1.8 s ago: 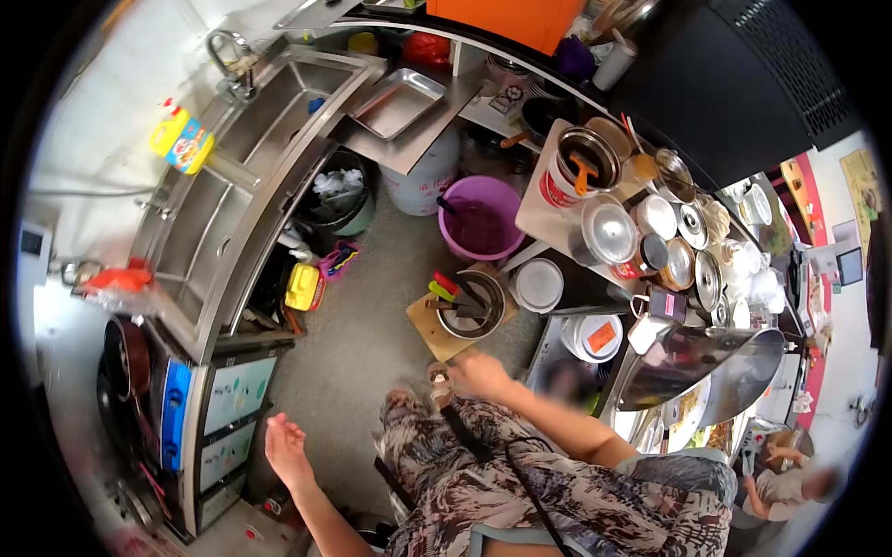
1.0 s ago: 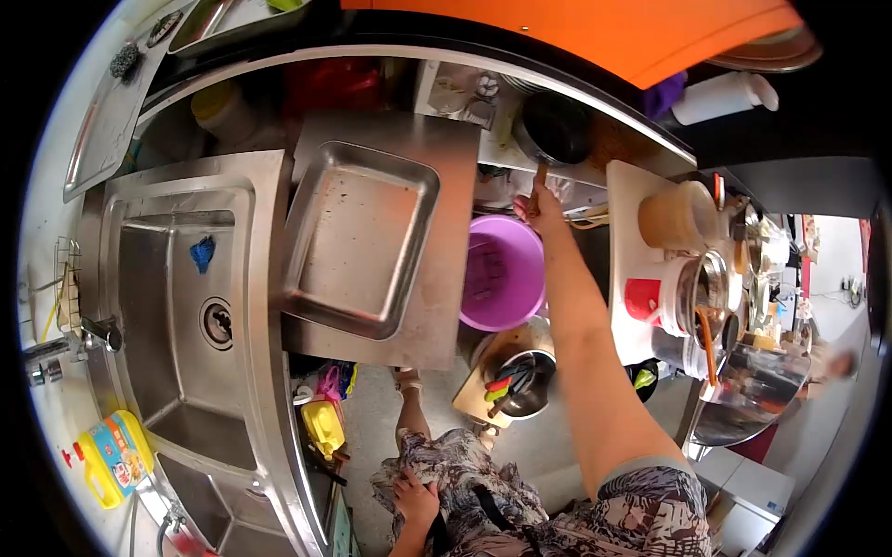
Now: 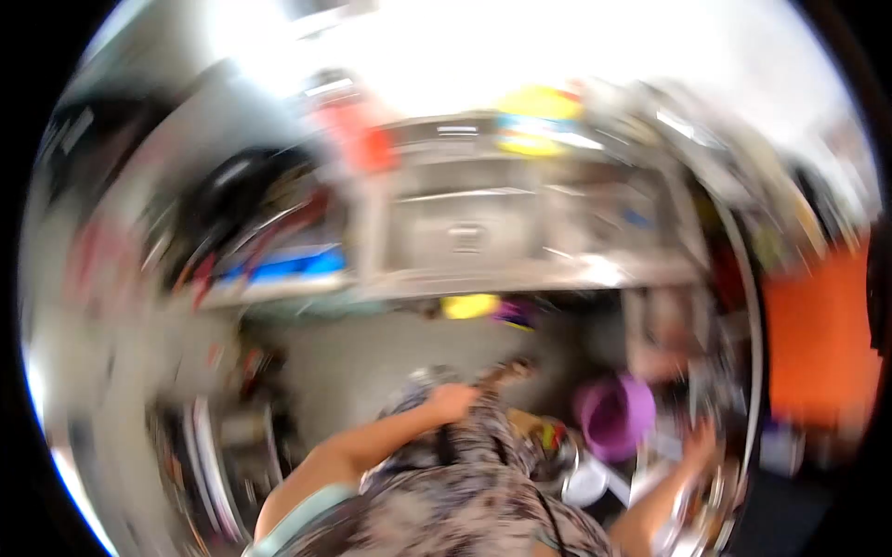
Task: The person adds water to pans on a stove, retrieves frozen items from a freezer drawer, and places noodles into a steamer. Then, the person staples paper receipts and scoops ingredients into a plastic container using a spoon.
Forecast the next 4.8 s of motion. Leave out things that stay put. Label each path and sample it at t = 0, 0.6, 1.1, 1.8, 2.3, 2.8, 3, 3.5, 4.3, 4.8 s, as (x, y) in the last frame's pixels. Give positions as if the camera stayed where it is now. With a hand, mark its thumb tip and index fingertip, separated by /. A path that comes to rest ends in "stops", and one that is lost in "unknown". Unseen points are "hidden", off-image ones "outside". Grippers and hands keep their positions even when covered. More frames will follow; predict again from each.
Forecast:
empty steel saucepan with wooden handle: hidden (740, 360) (734, 374) (463, 345) (171, 337) (154, 343) (144, 324) (148, 284) (139, 275) (141, 281)
wooden-handled saucepan with food scraps: hidden hidden hidden (213, 237) (213, 237) (203, 238) (184, 233) (185, 193) (483, 222) (497, 223)
left hand: (470, 407)/(471, 400) (496, 382)/(501, 357) (490, 384)/(498, 359) (444, 471)/(466, 464) (208, 383)/(213, 380) (182, 388)/(186, 385) (177, 375)/(181, 372) (178, 340)/(179, 342) (183, 335)/(186, 337) (181, 343)/(184, 344)
right hand: (705, 411)/(703, 404) (707, 372)/(704, 374) (711, 393)/(709, 397) (485, 477)/(489, 468) (206, 351)/(215, 361) (196, 270)/(196, 273) (181, 268)/(182, 271) (167, 246)/(172, 250) (461, 238)/(457, 243) (465, 241)/(463, 250)

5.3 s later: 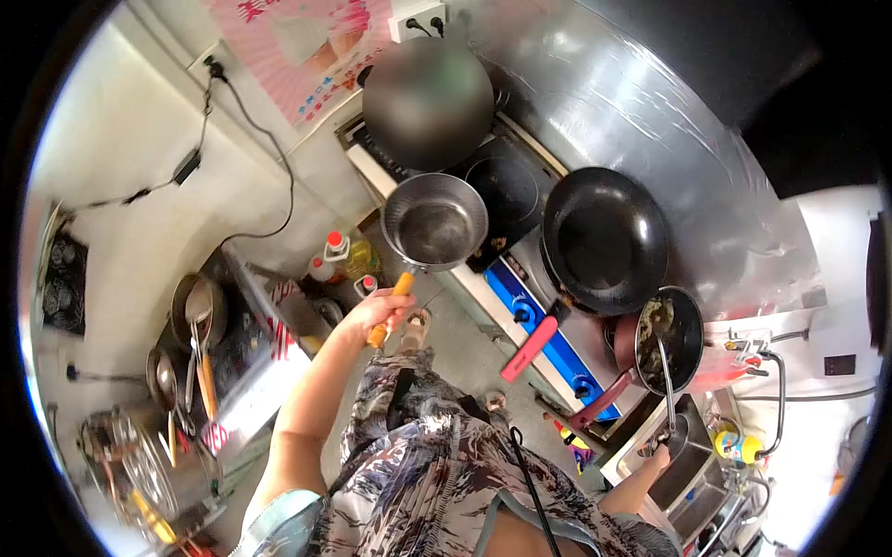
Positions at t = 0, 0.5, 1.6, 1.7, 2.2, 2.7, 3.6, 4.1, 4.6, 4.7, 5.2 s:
empty steel saucepan with wooden handle: (435, 221) (492, 172) (493, 165) stops
steel pot lid with green sticker: (426, 92) (426, 92) (371, 62) (332, 94) (300, 164) (304, 167) (318, 165) (317, 170) (315, 174) (316, 172) (319, 164)
green plastic water scoop: hidden hidden (403, 16) (403, 16) (406, 42) (397, 47) (416, 42) (445, 105) (464, 117) (467, 114) (475, 102)
left hand: (413, 297)/(408, 304) (454, 206)/(449, 223) (342, 24)/(350, 29) (304, 58)/(320, 64) (265, 140)/(279, 141) (269, 144)/(283, 145) (285, 136)/(299, 140) (286, 143)/(301, 146) (285, 144)/(299, 148) unknown
right hand: (659, 440)/(651, 443) (624, 315)/(642, 306) (462, 126)/(464, 123) (432, 93)/(433, 99) (428, 105)/(432, 109) (433, 106)/(433, 110) (480, 143)/(480, 152) (488, 194)/(486, 204) (503, 198)/(510, 206) (506, 196)/(516, 203) (516, 186)/(521, 194)

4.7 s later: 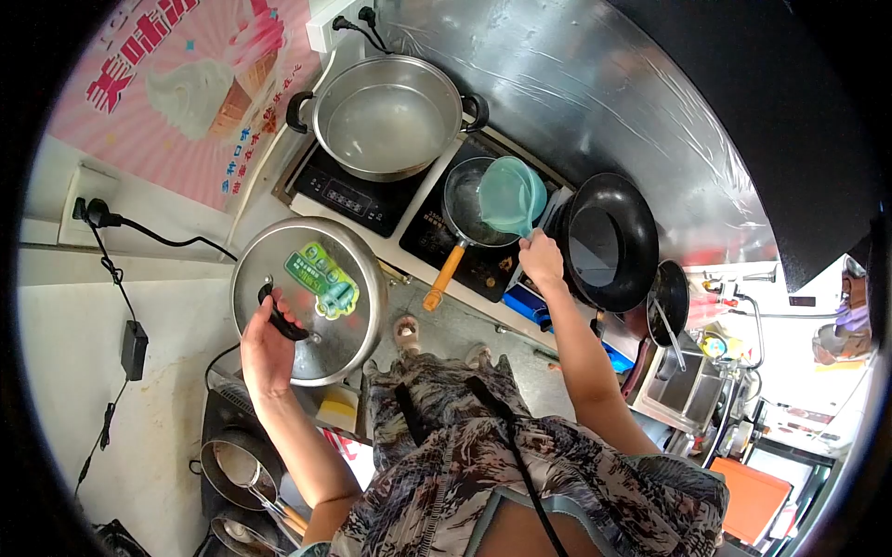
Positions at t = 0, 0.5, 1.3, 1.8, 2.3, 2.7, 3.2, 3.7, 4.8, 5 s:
empty steel saucepan with wooden handle: (481, 202) (481, 202) (481, 202) (481, 202) (481, 202) (490, 185) (509, 166) hidden hidden hidden
steel pot lid with green sticker: (307, 300) (308, 291) (346, 95) (400, 95) (403, 89) (403, 89) (403, 89) hidden hidden hidden
green plastic water scoop: (511, 195) (526, 183) hidden hidden hidden hidden hidden hidden hidden hidden
right hand: (524, 241)/(532, 242) (537, 232)/(541, 237) (411, 135)/(418, 130) (493, 296)/(499, 277) (477, 298)/(489, 263) (475, 320)/(494, 288) (504, 370)/(508, 363) (516, 411)/(517, 407) (535, 504)/(529, 503) (550, 538)/(545, 536)

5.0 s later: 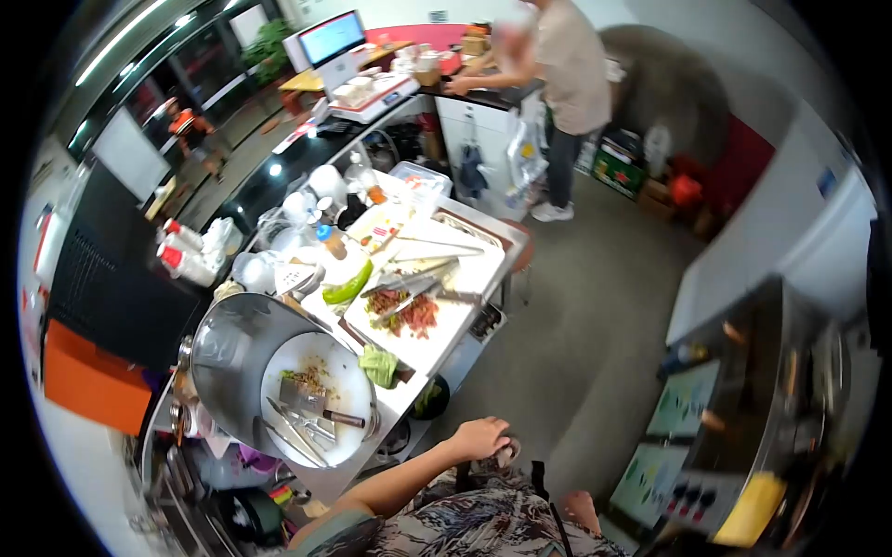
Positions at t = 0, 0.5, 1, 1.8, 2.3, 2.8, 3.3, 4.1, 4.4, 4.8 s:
white freezer door: hidden hidden hidden (731, 236) (718, 284) (692, 323) (685, 341) (717, 307) stops
white freezer drawer: hidden hidden hidden hidden (751, 236) (746, 264) (739, 276) (735, 264) stops
left hand: (506, 439)/(503, 425) (629, 238)/(621, 236) (712, 165)/(708, 168) (734, 209)/(731, 214) (707, 206)/(706, 212) (742, 265)/(741, 269) (730, 282)/(731, 284) (708, 272)/(710, 276) stops
right hand: (571, 494)/(569, 497) (662, 301)/(662, 307) (702, 282)/(704, 285) (695, 209)/(690, 211) (718, 224)/(707, 229) (708, 274)/(698, 286) (710, 289)/(707, 304) (730, 261)/(734, 267) (735, 258)/(738, 259) (737, 264)/(739, 267)

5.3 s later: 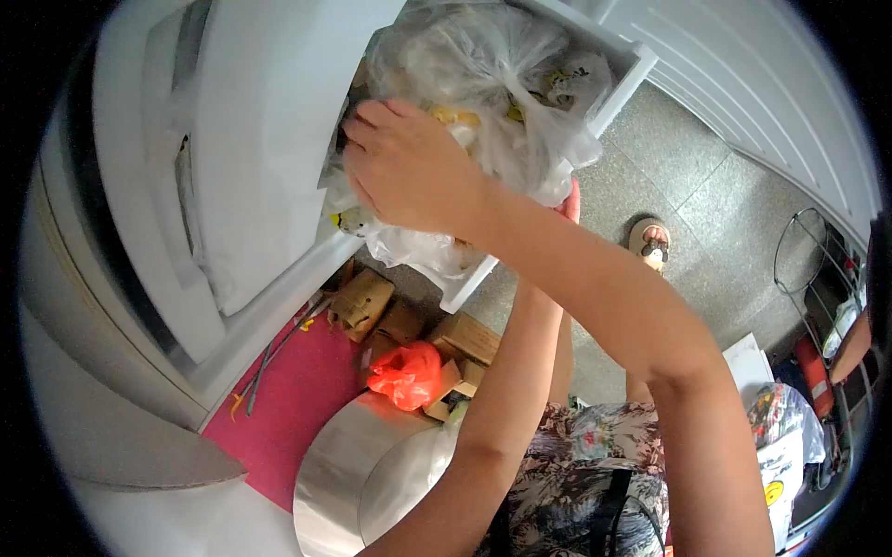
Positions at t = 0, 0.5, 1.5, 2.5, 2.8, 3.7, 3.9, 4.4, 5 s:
white freezer drawer: (488, 146) (482, 139) (492, 128) (487, 139) stops
handful of dark frozen food: hidden hidden hidden (456, 115) (513, 172) hidden hidden hidden hidden
left hand: (530, 193)/(537, 169) (531, 182)/(540, 162) (527, 183)/(539, 169) (546, 272)/(559, 269) (384, 171)/(367, 151) (384, 166)/(381, 159) (376, 137)/(364, 127) (376, 92)/(355, 78) (370, 85)/(347, 74)

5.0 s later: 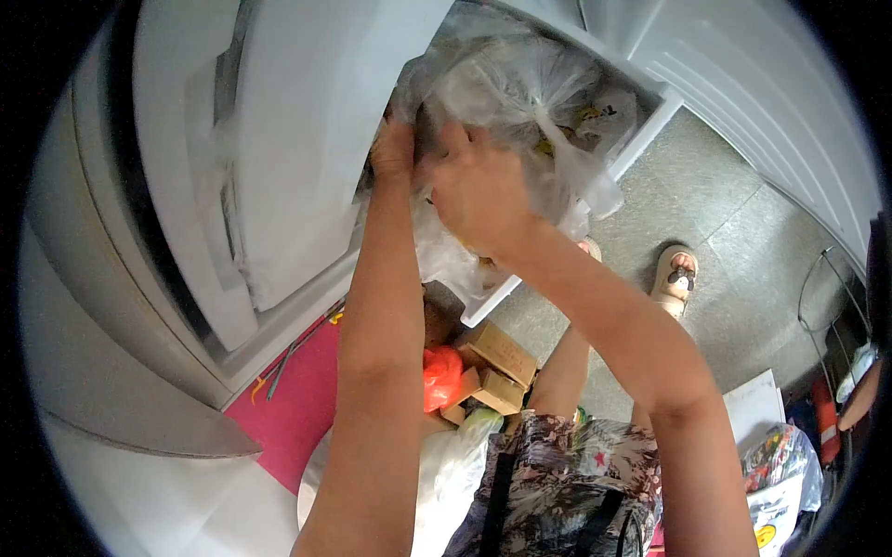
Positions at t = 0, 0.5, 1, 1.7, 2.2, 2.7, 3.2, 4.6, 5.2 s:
small pale frozen food pieces: hidden hidden hidden hidden hidden hidden hidden (438, 230) (408, 165)
left hand: (412, 101)/(391, 88) (398, 90)/(382, 78) (419, 175)/(410, 149) (408, 156)/(389, 144) (400, 138)/(383, 130) (411, 116)/(398, 105) (424, 121)/(401, 104) (447, 222)/(428, 191) (395, 144)/(396, 129)
right hand: (442, 180)/(447, 171) (448, 188)/(443, 171) (449, 185)/(447, 171) (449, 183)/(453, 174) (448, 185)/(451, 175) (456, 187)/(454, 176) (458, 191)/(453, 177) (444, 191)/(462, 185) (447, 192)/(465, 186)

